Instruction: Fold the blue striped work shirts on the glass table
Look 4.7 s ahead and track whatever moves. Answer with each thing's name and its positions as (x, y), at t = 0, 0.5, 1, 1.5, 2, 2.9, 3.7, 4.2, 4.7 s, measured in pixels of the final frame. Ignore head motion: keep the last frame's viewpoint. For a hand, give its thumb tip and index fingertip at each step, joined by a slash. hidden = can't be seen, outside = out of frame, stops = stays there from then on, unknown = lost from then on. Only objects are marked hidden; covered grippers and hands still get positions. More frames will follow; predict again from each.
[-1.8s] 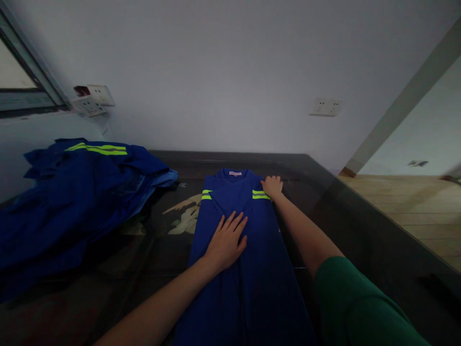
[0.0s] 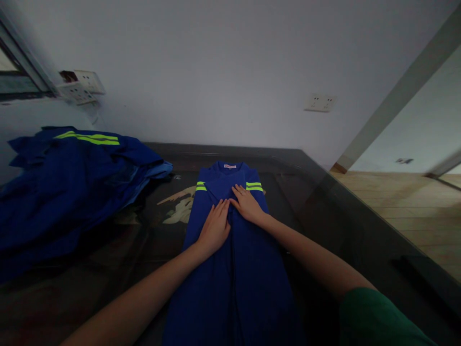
blue work shirt with reflective stripes: (231, 236) (231, 236) (232, 235) (232, 236) (231, 252) (239, 302) outside (257, 324) (246, 275)
left hand: (224, 220)/(229, 202) (230, 219)/(231, 204) (235, 225)/(234, 207) (232, 226)/(235, 208) (233, 223)/(232, 204) outside unknown
right hand: (229, 199)/(232, 188) (229, 200)/(231, 188) (244, 193)/(238, 185) (237, 219)/(231, 205) (242, 217)/(237, 201) outside unknown

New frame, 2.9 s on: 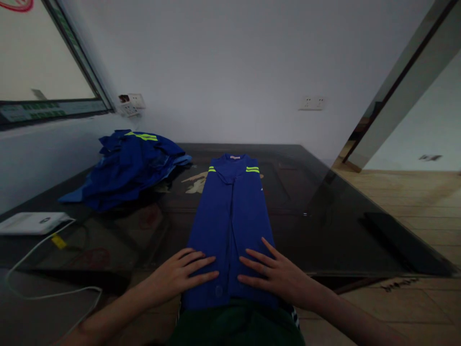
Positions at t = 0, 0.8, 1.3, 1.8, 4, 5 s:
blue work shirt with reflective stripes: (232, 217) (240, 233) (240, 224) (241, 218) (240, 215) (239, 215)
left hand: (195, 273)/(217, 275) (190, 308)/(218, 295) unknown
right hand: (262, 280)/(239, 280) (315, 306)/(290, 302) unknown

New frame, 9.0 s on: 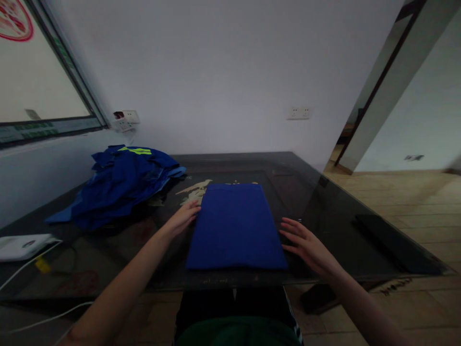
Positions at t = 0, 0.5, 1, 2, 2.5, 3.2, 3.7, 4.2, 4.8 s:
blue work shirt with reflective stripes: (236, 225) (240, 220) (294, 197) (316, 188) (321, 186) stops
blue work shirt with stripes and chest logo: (124, 180) (124, 180) (124, 180) (124, 180) (124, 180) (133, 179) (122, 169) (161, 144) (198, 190)
right hand: (287, 230)/(282, 217) (275, 222)/(265, 210) (326, 195)/(319, 192) (334, 187)/(334, 183) (322, 195)/(325, 189) (255, 221)/(250, 214) (251, 224)/(245, 216) (244, 209)/(243, 186) (262, 187)/(259, 180)

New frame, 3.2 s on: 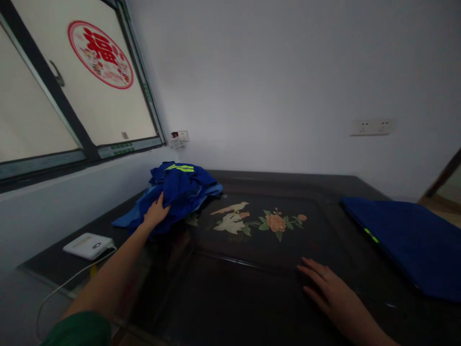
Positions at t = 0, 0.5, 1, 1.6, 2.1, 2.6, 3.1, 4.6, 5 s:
blue work shirt with stripes and chest logo: (176, 191) (169, 185) (202, 173) (236, 231) (282, 323) outside outside outside outside
left hand: (171, 203)/(162, 194) (144, 157)/(143, 158) (187, 96)/(196, 96) (224, 166)/(229, 162) outside (228, 270)/(233, 261) (225, 241)/(225, 237) (249, 295)/(252, 272) (257, 218)/(258, 210)
right hand: (308, 284)/(299, 267) (302, 288)/(292, 271) (302, 281)/(299, 239) (329, 245)/(320, 229) (328, 292)/(315, 283) outside (354, 319)/(332, 286) (282, 247)/(285, 248) outside/(458, 203)

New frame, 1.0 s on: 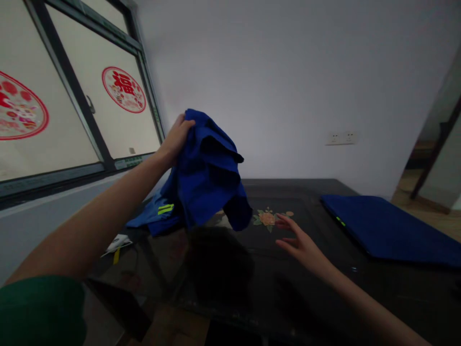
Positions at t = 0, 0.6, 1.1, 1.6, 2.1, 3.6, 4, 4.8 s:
blue work shirt with stripes and chest logo: (207, 173) (234, 214) (265, 268) (265, 291) (265, 284) (271, 305) (284, 274) (275, 285)
left hand: (200, 124)/(205, 123) (222, 165)/(225, 163) (297, 335)/(315, 293) (227, 239)/(231, 235) (225, 224)/(225, 223) (243, 258)/(245, 246) (244, 196)/(246, 194) unknown
right hand: (277, 240)/(276, 215) (297, 218)/(293, 210) (296, 247)/(289, 246) (323, 284)/(311, 264) (311, 260)/(299, 244) (265, 222)/(268, 224) (341, 173)/(340, 174) (329, 208)/(332, 214)

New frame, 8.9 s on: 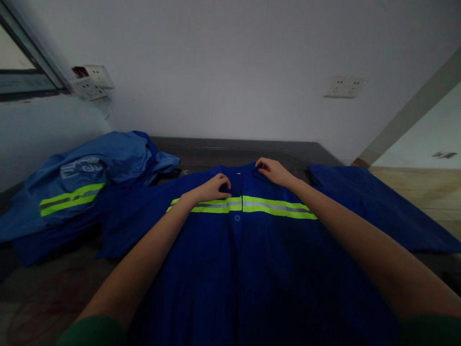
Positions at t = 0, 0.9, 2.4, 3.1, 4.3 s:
blue work shirt with stripes and chest logo: (241, 255) (243, 255) (239, 254) (232, 260) (226, 251)
left hand: (229, 196)/(229, 191) (231, 185)/(233, 184) (229, 191)/(234, 186) (124, 201)/(115, 190) (161, 191)/(164, 181)
right hand: (260, 172)/(255, 169) (262, 164)/(258, 162) (242, 182)/(240, 181) (228, 185)/(226, 178) (217, 184)/(218, 176)

